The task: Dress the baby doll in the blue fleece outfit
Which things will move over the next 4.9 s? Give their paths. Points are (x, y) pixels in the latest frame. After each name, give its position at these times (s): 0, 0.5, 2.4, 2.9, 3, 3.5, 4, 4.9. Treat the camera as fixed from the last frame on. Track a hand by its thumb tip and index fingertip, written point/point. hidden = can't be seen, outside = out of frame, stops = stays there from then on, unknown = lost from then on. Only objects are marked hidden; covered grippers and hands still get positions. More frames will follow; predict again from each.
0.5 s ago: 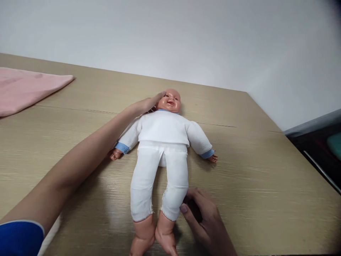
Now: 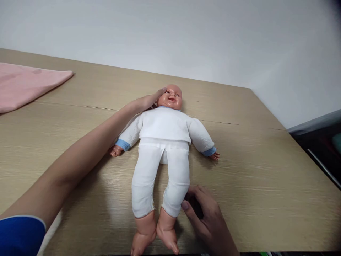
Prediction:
blue fleece overalls: hidden hidden (193, 241) outside outside outside hidden hidden
left hand: (168, 86)/(166, 106) (166, 86)/(165, 104) outside outside outside outside outside unknown
right hand: (183, 201)/(181, 199) (183, 200)/(181, 200) (217, 232)/(206, 222) unknown

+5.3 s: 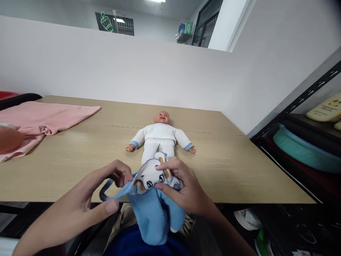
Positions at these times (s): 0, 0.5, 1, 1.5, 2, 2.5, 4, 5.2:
blue fleece overalls: (155, 199) (151, 207) (153, 209) (147, 210) (149, 202) (150, 191) (154, 187) (156, 164)
left hand: (121, 197)/(129, 178) (143, 180)/(139, 182) (133, 225)/(143, 197) (134, 219)/(146, 199) (136, 190)/(147, 192) (139, 190)/(138, 196) (146, 182)/(144, 178) (144, 163)/(145, 163)
right hand: (156, 188)/(158, 169) (170, 205)/(179, 162) (170, 190)/(161, 177) (156, 213)/(146, 194) (152, 199)/(146, 182) (146, 192)/(142, 174) (161, 187)/(155, 172) (155, 163)/(157, 166)

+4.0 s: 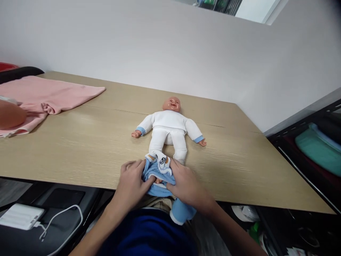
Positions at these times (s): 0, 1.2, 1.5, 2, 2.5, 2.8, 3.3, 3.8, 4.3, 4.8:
blue fleece overalls: (161, 179) (164, 156) (165, 156) (168, 159) (172, 165) (173, 163) (172, 163) (175, 158) (178, 160) (179, 166)
left hand: (153, 174)/(151, 169) (152, 155)/(152, 153) (149, 146)/(149, 149) (163, 128)/(159, 124) (177, 156)/(181, 154) (167, 163)/(174, 160) (173, 153)/(173, 158) (172, 160)/(184, 156) (175, 167)/(179, 165) (181, 173)/(183, 167)
right hand: (168, 181)/(162, 165) (164, 155)/(166, 158) (171, 164)/(169, 152) (183, 159)/(179, 151) (186, 169)/(184, 162) (186, 164)/(176, 153) (189, 166)/(177, 158) (183, 165)/(183, 158) (191, 172)/(190, 171) (187, 174)/(188, 168)

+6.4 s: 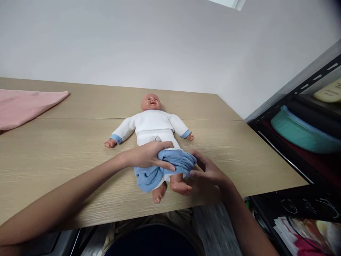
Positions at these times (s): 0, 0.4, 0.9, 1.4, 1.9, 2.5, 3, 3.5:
baby doll in white clothes: (155, 132) (155, 132) (155, 132) (155, 132) (157, 127) stops
blue fleece overalls: (166, 166) (165, 160) (162, 151) (155, 144) (160, 145) (157, 140) (159, 145) (160, 142)
left hand: (177, 170)/(173, 157) (153, 154)/(147, 152) (147, 137)/(145, 135) (141, 129)/(142, 130) (139, 128)/(140, 130) (140, 116)/(141, 120) (141, 135)/(145, 132) (146, 127)/(148, 124)
right hand: (187, 171)/(184, 161) (182, 137)/(180, 140) (172, 129)/(172, 131) (167, 127)/(167, 131) (176, 125)/(172, 126) (170, 117)/(172, 123) (174, 130)/(171, 132) (176, 121)/(169, 121)

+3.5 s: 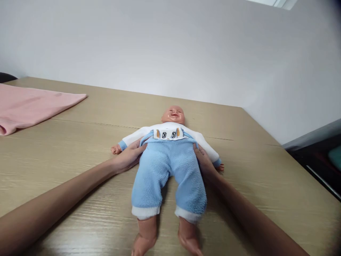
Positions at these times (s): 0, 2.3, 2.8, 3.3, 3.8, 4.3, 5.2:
baby doll in white clothes: (169, 146) (170, 147) (173, 149) (174, 150) (164, 148) (164, 148) (153, 140)
blue fleece overalls: (169, 166) (168, 165) (178, 168) (178, 169) (168, 177) (158, 170) (156, 167)
left hand: (154, 146)/(158, 140) (154, 155)/(155, 149) (148, 166)/(152, 158) (145, 157)/(149, 154) (142, 159)/(152, 152) (139, 134)/(141, 138) (132, 140)/(132, 136)
right hand: (192, 142)/(183, 139) (181, 162)/(180, 160) unknown

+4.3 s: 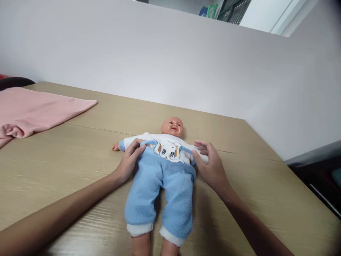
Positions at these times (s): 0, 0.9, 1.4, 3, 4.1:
baby doll in white clothes: (167, 158) (160, 152) (158, 154) (163, 157) (163, 157)
left hand: (146, 144)/(147, 148) (139, 149)/(140, 146) (134, 133)/(133, 138) (151, 136)/(149, 139) (136, 149)/(139, 138)
right hand: (194, 149)/(195, 144) (139, 130)/(131, 125) (149, 138)/(135, 135) (156, 139)/(160, 142) (198, 172)/(201, 158)

